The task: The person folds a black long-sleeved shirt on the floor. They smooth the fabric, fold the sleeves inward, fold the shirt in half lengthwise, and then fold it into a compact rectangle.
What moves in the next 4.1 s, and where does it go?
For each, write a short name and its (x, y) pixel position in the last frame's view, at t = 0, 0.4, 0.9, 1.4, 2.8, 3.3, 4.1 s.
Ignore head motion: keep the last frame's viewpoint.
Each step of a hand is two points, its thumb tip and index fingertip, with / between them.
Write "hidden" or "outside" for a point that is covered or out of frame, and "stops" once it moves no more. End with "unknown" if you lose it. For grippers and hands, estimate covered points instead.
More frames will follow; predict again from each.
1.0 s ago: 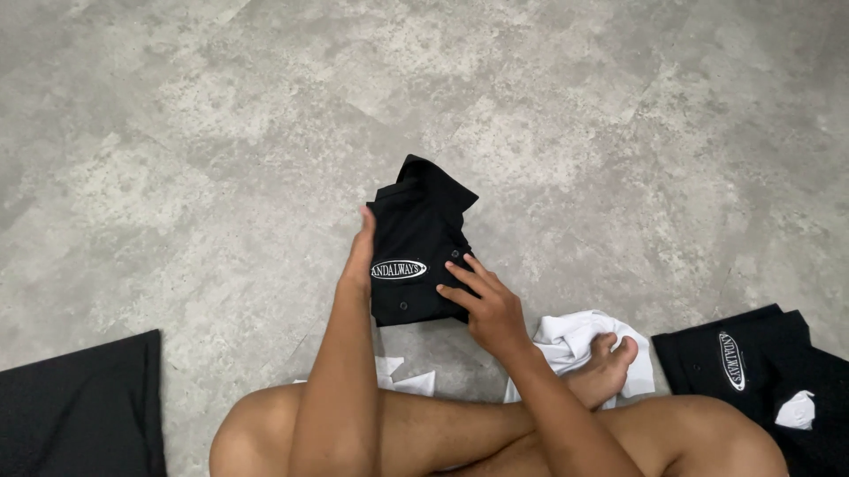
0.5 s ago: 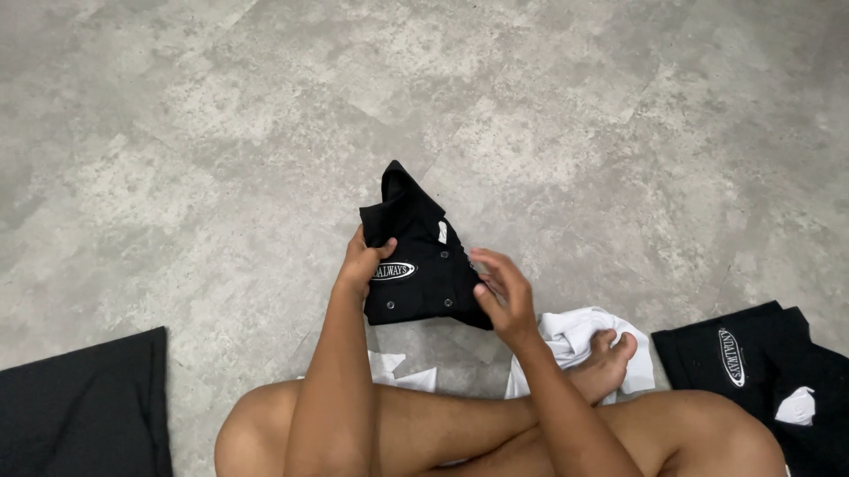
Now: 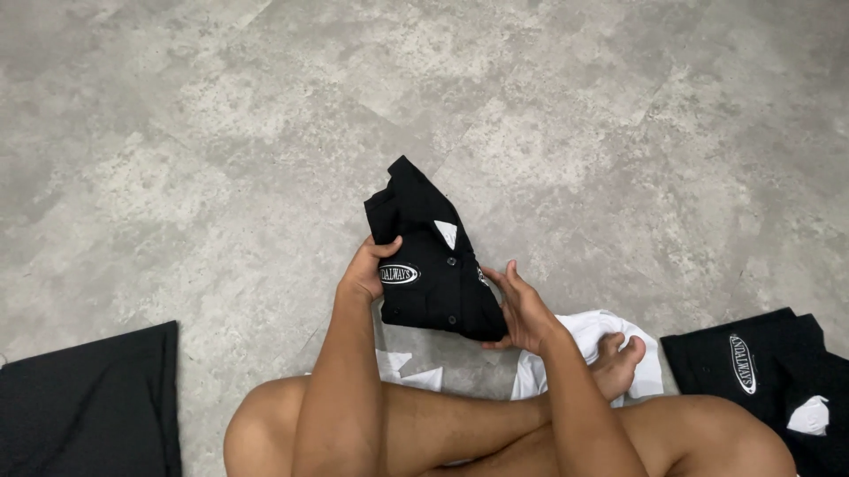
black collared shirt with white logos: (427, 262) (426, 264) (434, 268) (455, 272) stops
left hand: (406, 246)/(400, 221) (395, 259)/(397, 232) (402, 259)/(405, 228) (396, 265)/(382, 241) (394, 229)/(396, 224) (387, 222)/(382, 230) (382, 239)/(372, 246)
right hand: (517, 253)/(484, 269) (498, 249)/(463, 268) (484, 259)/(476, 252) (521, 273)/(551, 240) (529, 231)/(531, 234) (528, 233)/(529, 237) (525, 235)/(536, 231)

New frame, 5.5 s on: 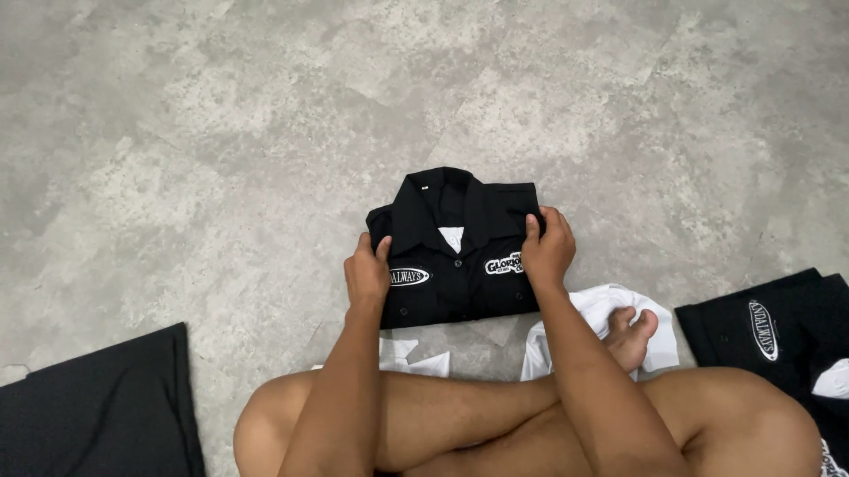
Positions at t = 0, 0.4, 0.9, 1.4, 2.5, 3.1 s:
black collared shirt with white logos: (456, 253) (457, 254) (455, 253) (455, 249) (450, 263) (511, 239)
left hand: (388, 237)/(379, 247) (382, 228)/(351, 213) (412, 231)/(378, 212) (383, 241)/(367, 242) (408, 268)/(401, 228) (444, 243)/(438, 197)
right hand: (533, 217)/(536, 213) (574, 209)/(569, 189) (504, 220)/(525, 194) (524, 228)/(541, 209) (511, 274)/(505, 233) (587, 248)/(581, 203)

